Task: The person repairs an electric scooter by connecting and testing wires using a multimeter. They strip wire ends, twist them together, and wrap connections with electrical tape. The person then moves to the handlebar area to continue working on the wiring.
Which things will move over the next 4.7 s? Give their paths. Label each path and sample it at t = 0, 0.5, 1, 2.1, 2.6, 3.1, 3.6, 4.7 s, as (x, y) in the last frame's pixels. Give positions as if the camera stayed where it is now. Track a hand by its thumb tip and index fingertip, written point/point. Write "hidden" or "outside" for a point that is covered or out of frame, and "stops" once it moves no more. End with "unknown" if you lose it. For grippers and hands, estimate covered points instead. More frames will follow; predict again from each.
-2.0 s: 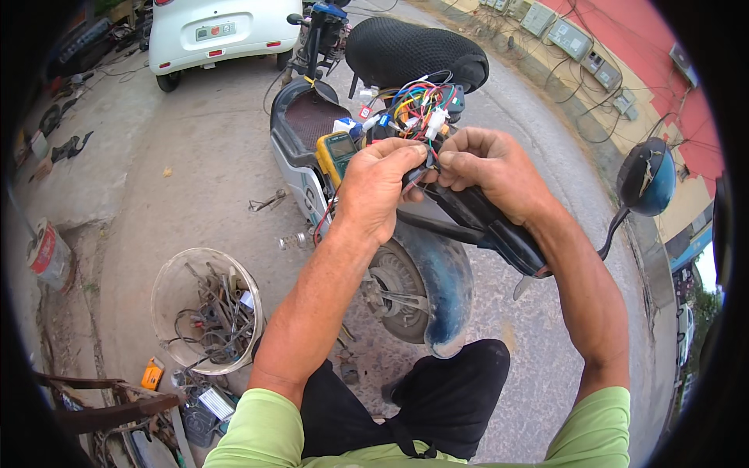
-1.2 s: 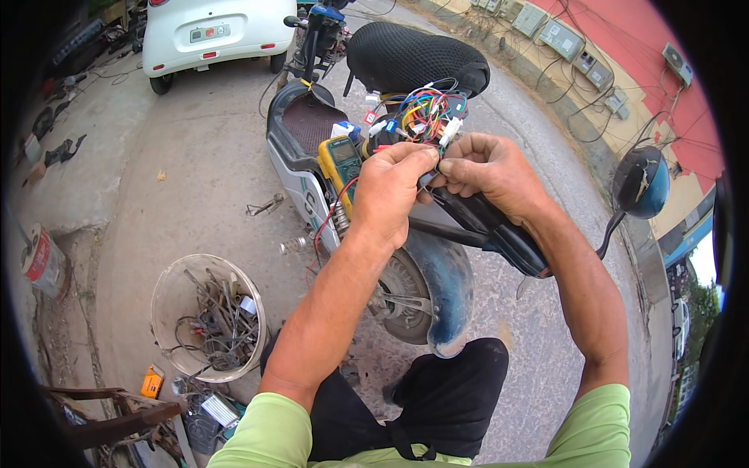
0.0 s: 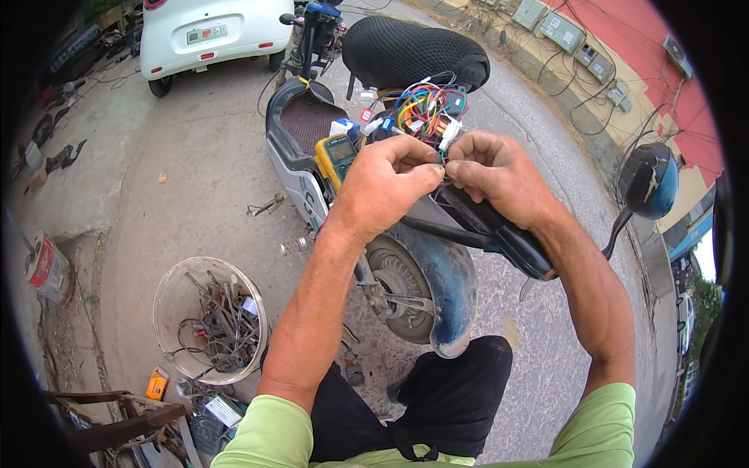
left hand: (437, 167)/(433, 164) (427, 178)/(426, 176) (425, 168)/(429, 171) (428, 167)/(427, 170) (433, 163)/(434, 168) (433, 161)/(433, 166) (432, 163)/(434, 167) (438, 163)/(419, 151)
right hand: (451, 172)/(452, 171) (450, 178)/(452, 179) (446, 178)/(446, 175) (444, 186)/(444, 173) (443, 186)/(452, 177) (447, 182)/(451, 173) (450, 177)/(451, 175) (452, 171)/(450, 174)

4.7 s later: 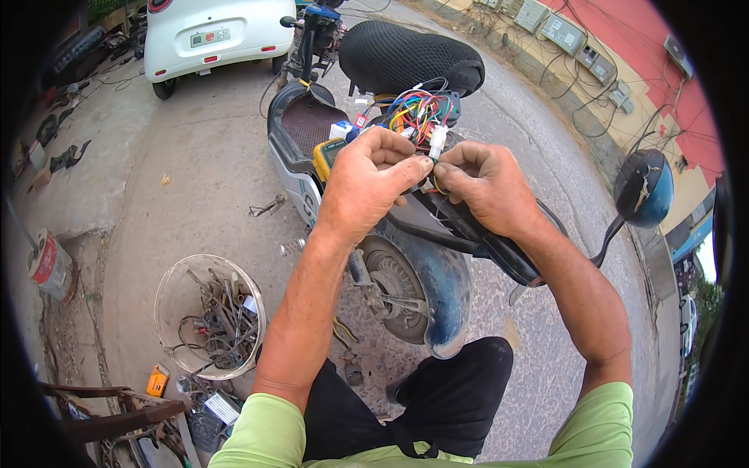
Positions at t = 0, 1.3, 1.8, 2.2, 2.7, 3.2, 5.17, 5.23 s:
black electrical tape roll: hidden (414, 185) (449, 155) (447, 153) (456, 148) (456, 147) hidden hidden
colored wire bundle with white connector: (432, 135) (429, 132) (434, 123) (427, 120) (416, 108) stops
left hand: (426, 164)/(408, 153) (403, 164)/(414, 164) (419, 170)/(430, 147) (423, 177)/(432, 154) (431, 171)/(440, 153) (429, 164)/(436, 145) (429, 152)/(428, 139) (429, 153)/(427, 139)

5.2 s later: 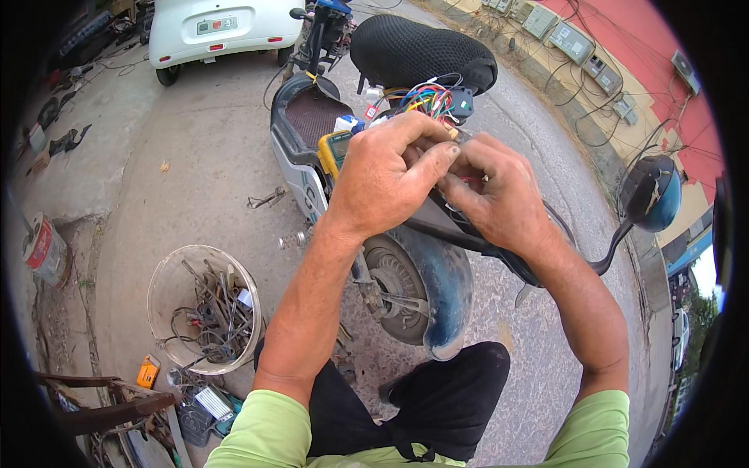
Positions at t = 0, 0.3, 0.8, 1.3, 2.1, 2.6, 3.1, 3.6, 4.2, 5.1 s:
black electrical tape roll: hidden hidden (450, 150) (448, 160) (436, 157) (429, 174) (433, 176) (437, 176) (428, 178) (439, 181)
colored wire bundle with white connector: (433, 106) (441, 117) (452, 119) (451, 120) (442, 127) (438, 130) (446, 131) (449, 132) (444, 131) (449, 136)
left hand: (444, 150)/(442, 136) (433, 139)/(424, 125) (453, 166)/(439, 159) (440, 161)/(434, 154) (425, 168)/(421, 146) (431, 184)/(423, 168) (429, 193)/(424, 172) (445, 193)/(439, 165) (432, 195)/(430, 167) (446, 198)/(444, 170)
right hand: (450, 183)/(454, 170) (461, 155)/(462, 160) (466, 151)/(467, 158) (469, 155)/(478, 145) (463, 162)/(467, 152) (461, 166)/(462, 157) (460, 171)/(461, 171) (457, 175)/(462, 175) (457, 177)/(452, 168) (459, 189)/(470, 183)

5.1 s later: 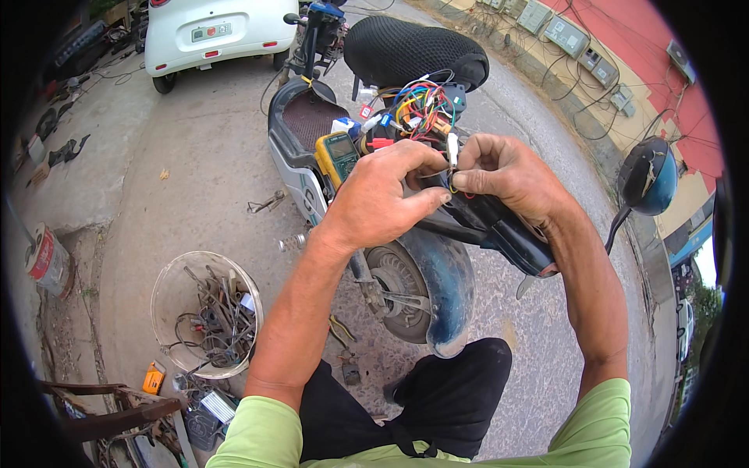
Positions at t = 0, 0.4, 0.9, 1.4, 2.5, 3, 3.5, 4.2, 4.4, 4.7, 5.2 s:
black electrical tape roll: (434, 178) (427, 177) (430, 169) (446, 153) (441, 163) (432, 169) (423, 182) (433, 169) (436, 170) (431, 167) (428, 170)
colored wire bundle with white connector: (442, 133) (445, 133) (446, 130) (450, 119) (453, 120) (451, 124) stops
left hand: (441, 195)/(438, 167) (431, 195)/(425, 171) (430, 187)/(435, 152) (436, 164)/(438, 145) (427, 151)/(424, 141) (449, 184)/(428, 178) (433, 198)/(418, 185) (439, 190)/(426, 174) (443, 189)/(432, 172) (441, 188)/(429, 171) (435, 189)/(424, 172)
right hand: (454, 185)/(464, 179) (454, 179)/(464, 173) (454, 175)/(459, 170) (460, 156)/(462, 153) (463, 154)/(464, 154) (458, 160)/(461, 161) (458, 167)/(456, 176) (462, 161)/(466, 163) (463, 162)/(471, 166) (463, 155)/(466, 162) (462, 162)/(458, 165)

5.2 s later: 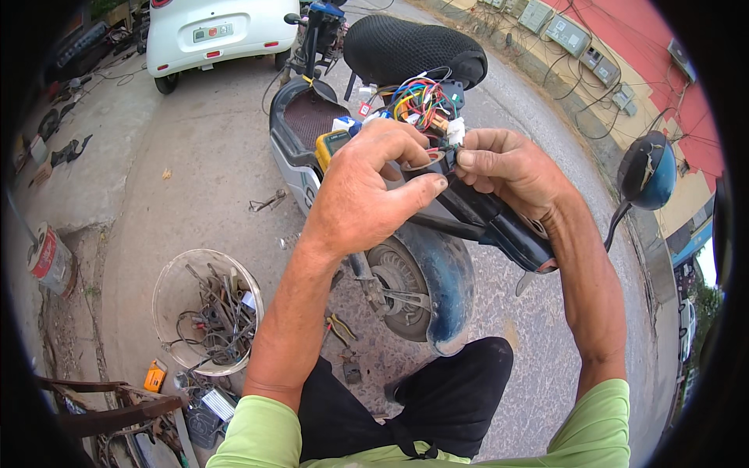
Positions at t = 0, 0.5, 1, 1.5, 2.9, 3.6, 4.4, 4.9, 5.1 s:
black electrical tape roll: (424, 165) (431, 163) (421, 163) (435, 175) (540, 365) (510, 294) (506, 285) (344, 136) (332, 152)
colored wire bundle with white connector: (445, 125) (447, 124) (441, 121) (441, 121) (433, 114) (430, 118) (432, 112) (440, 108) (441, 109)
left hand: (432, 183)/(420, 167) (444, 180)/(425, 167) (437, 180)/(414, 170) (455, 189)/(425, 168) (540, 372)/(542, 335) (525, 321)/(519, 272) (517, 313)/(507, 265) (372, 147)/(354, 124) (347, 159)/(331, 145)
right hand: (458, 157)/(455, 160) (455, 158)/(462, 162) (453, 151)/(453, 154) (447, 157)/(447, 160) (438, 138)/(434, 139) (435, 154)/(432, 153) (446, 136)/(444, 151) (454, 123)/(455, 136) (457, 115)/(455, 128)

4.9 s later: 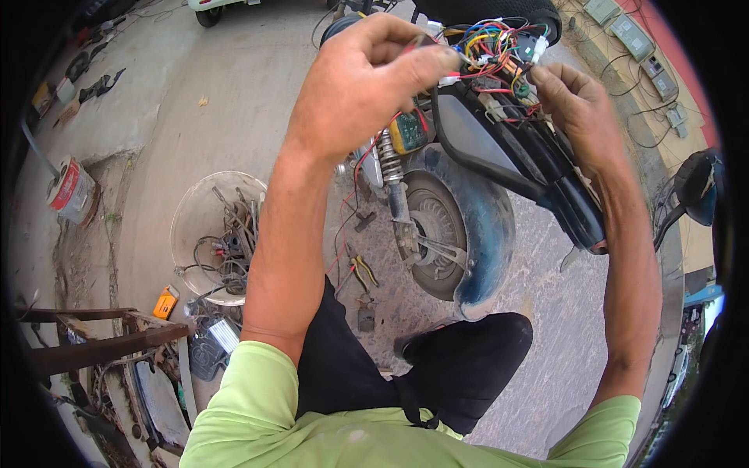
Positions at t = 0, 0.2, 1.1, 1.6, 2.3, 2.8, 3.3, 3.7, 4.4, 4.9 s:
black electrical tape roll: (419, 53) (394, 77) hidden hidden hidden hidden hidden hidden hidden hidden
colored wire bundle with white connector: (518, 55) (519, 57) (514, 52) (514, 52) (519, 49) (524, 49) (505, 56) (505, 57) (502, 59) (499, 60)
left hand: (452, 67)/(429, 46) (412, 85)/(393, 72) (407, 114)/(408, 90) (404, 117)/(408, 86) (448, 78)/(448, 67) (509, 121)/(513, 114) (494, 121)/(500, 117) (488, 133)/(498, 129) (481, 100)/(483, 95) (491, 102)/(488, 105)
right hand: (532, 72)/(529, 88) (535, 65)/(529, 80) (529, 64)/(526, 79) (526, 67)/(522, 79) (539, 52)/(530, 67) (541, 55)/(530, 68) (564, 53)/(546, 61) (552, 64)/(545, 65) (524, 107)/(517, 106) (525, 94)/(519, 95)

